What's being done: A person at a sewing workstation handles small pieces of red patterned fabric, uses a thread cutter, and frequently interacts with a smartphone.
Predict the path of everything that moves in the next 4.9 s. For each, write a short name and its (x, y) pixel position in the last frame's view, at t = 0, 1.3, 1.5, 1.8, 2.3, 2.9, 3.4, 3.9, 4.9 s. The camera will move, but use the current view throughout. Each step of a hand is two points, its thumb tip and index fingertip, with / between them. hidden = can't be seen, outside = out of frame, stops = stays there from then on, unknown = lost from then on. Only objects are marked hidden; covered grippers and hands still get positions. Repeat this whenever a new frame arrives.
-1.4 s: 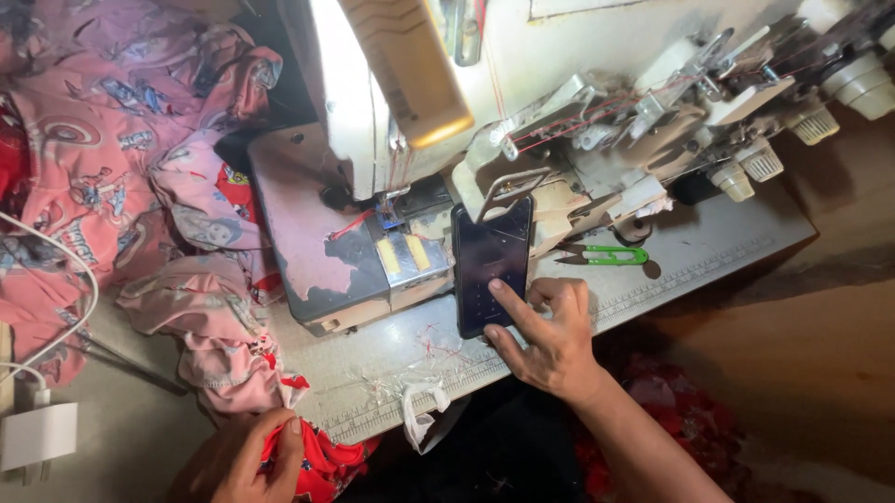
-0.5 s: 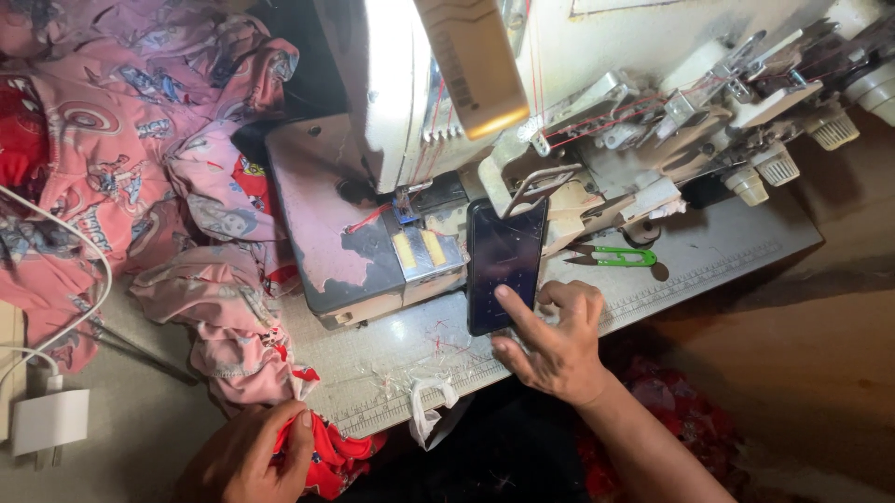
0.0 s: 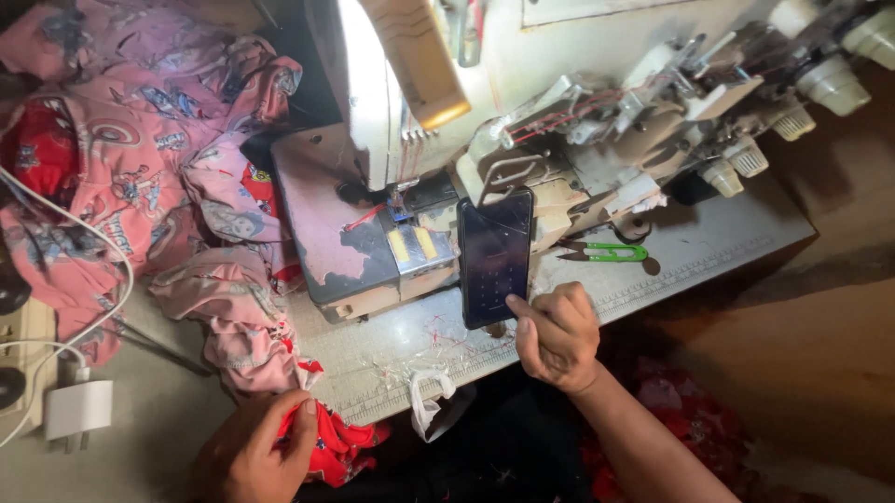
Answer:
red cartoon-print garment with pink part: (280, 377) (252, 355) (353, 309) (361, 320) (349, 310) (352, 305) (332, 288) (331, 308) (337, 303)
left hand: (303, 404)/(307, 400) (258, 174)/(252, 175) (362, 200)/(336, 211) (369, 210)/(359, 207) (336, 183)/(339, 157) (338, 177)/(344, 155) (297, 192)/(268, 140) (254, 391)/(227, 299) (322, 398)/(251, 350)
right hand: (526, 317)/(508, 303) (333, 388)/(335, 382) (423, 344)/(421, 345) (447, 354)/(444, 344) (431, 351)/(427, 345) (432, 354)/(429, 342) (435, 300)/(418, 294) (440, 335)/(449, 294) (401, 351)/(400, 354)

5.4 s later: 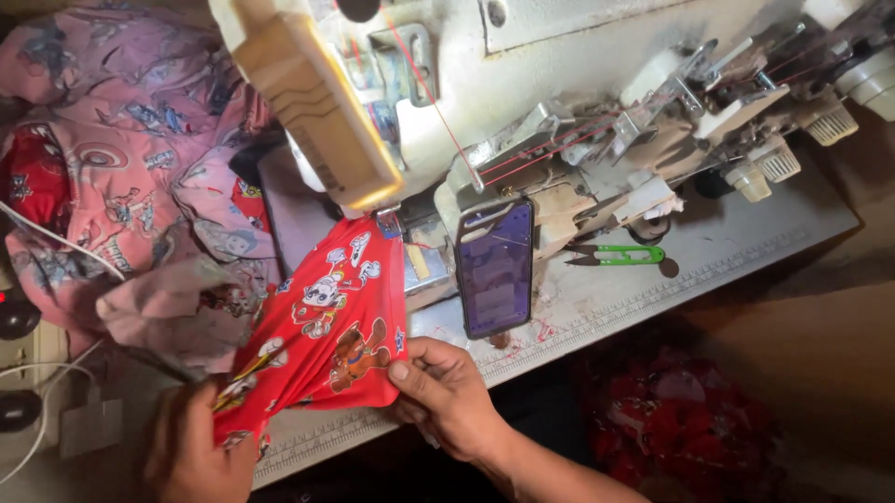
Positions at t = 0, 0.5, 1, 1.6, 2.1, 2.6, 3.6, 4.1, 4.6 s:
red cartoon-print garment with pink part: (308, 328) (315, 314) (313, 312) (318, 305) stops
left hand: (248, 409)/(220, 378) (275, 405)/(237, 379) (271, 413)/(238, 379) (275, 407)/(241, 381) stops

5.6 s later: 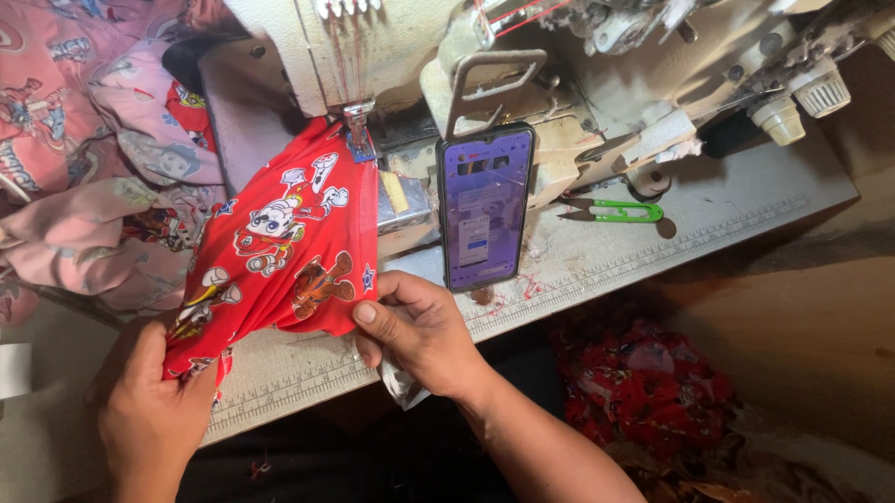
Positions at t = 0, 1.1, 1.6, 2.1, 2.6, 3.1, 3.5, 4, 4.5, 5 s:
right hand: (362, 313)/(354, 308) (362, 312)/(356, 309) (364, 308)/(359, 307) (464, 321)/(467, 286) (508, 270)/(517, 218) (525, 265)/(512, 253) (528, 260)/(514, 251) stops

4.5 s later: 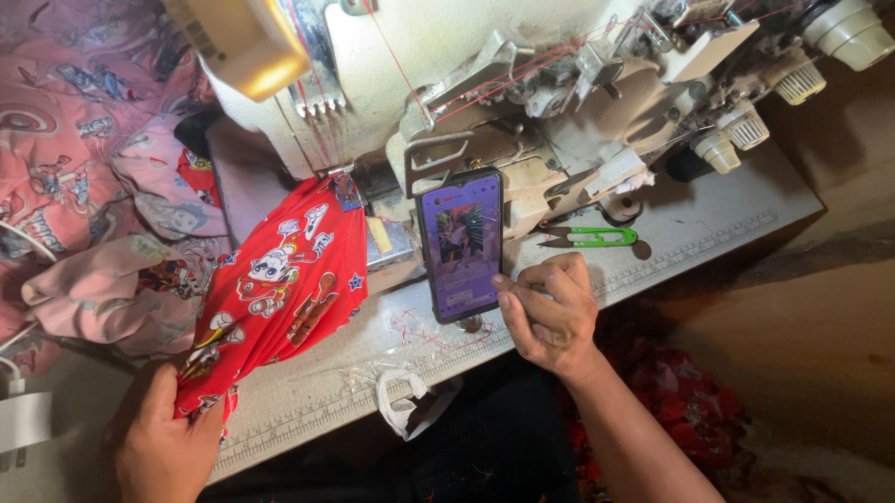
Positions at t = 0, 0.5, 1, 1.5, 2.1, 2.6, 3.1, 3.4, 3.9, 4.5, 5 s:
right hand: (504, 290)/(493, 287) (504, 290)/(493, 289) (504, 290)/(493, 289) (503, 290)/(493, 291) (503, 290)/(493, 290) (503, 289)/(494, 294) (505, 289)/(493, 293) (508, 290)/(498, 299) (492, 300)/(490, 261) (512, 299)/(498, 271) (500, 295)/(490, 273)

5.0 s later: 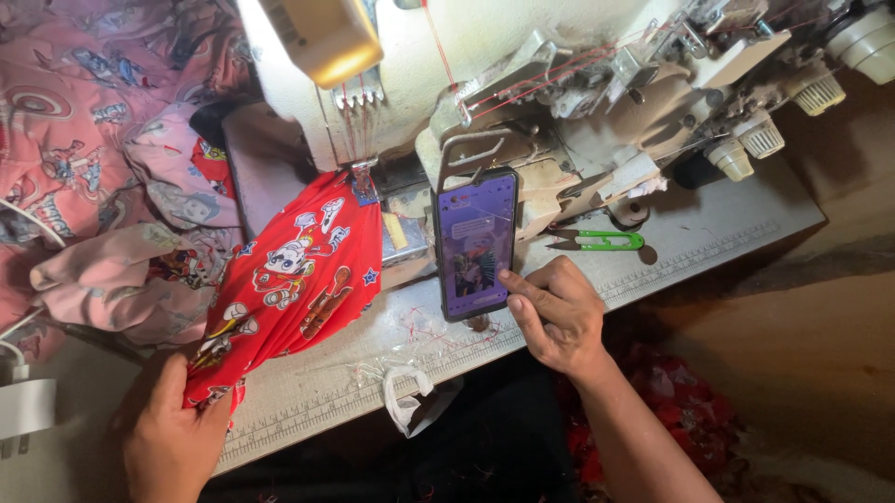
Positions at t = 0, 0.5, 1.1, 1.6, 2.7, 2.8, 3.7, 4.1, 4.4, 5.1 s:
left hand: (237, 394)/(195, 361) (233, 394)/(193, 360) (236, 393)/(192, 359) (239, 391)/(198, 384) (237, 379)/(200, 378) (235, 377)/(202, 377) (237, 385)/(199, 379) (234, 383)/(199, 379) (238, 392)/(196, 390) (240, 393)/(202, 378)
right hand: (512, 295)/(503, 274) (515, 294)/(503, 279) (517, 294)/(503, 287) (520, 293)/(504, 288) (518, 299)/(536, 296) (525, 296)/(529, 294) (512, 305)/(495, 293) (541, 286)/(559, 226) (531, 290)/(540, 238) (471, 345)/(462, 323)

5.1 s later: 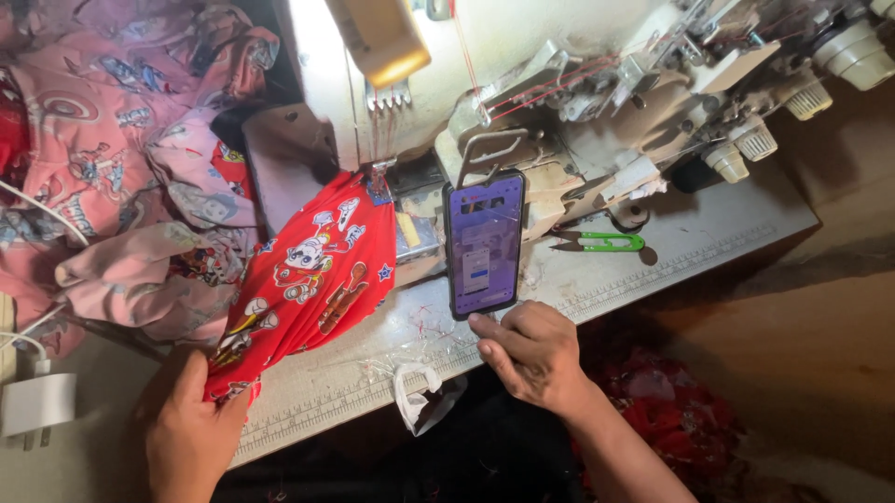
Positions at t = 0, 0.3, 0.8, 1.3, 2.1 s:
red cartoon-print garment with pink part: (298, 277) (304, 274) (288, 308) (318, 331) (299, 300)
left hand: (252, 389)/(215, 374) (257, 393)/(217, 363) (195, 424)/(203, 400) (182, 401)/(203, 380) (176, 398)/(172, 320)
right hand: (482, 338)/(472, 317) (491, 339)/(484, 314) (402, 282)/(412, 271) (438, 369)/(426, 362) (416, 325)/(413, 319)

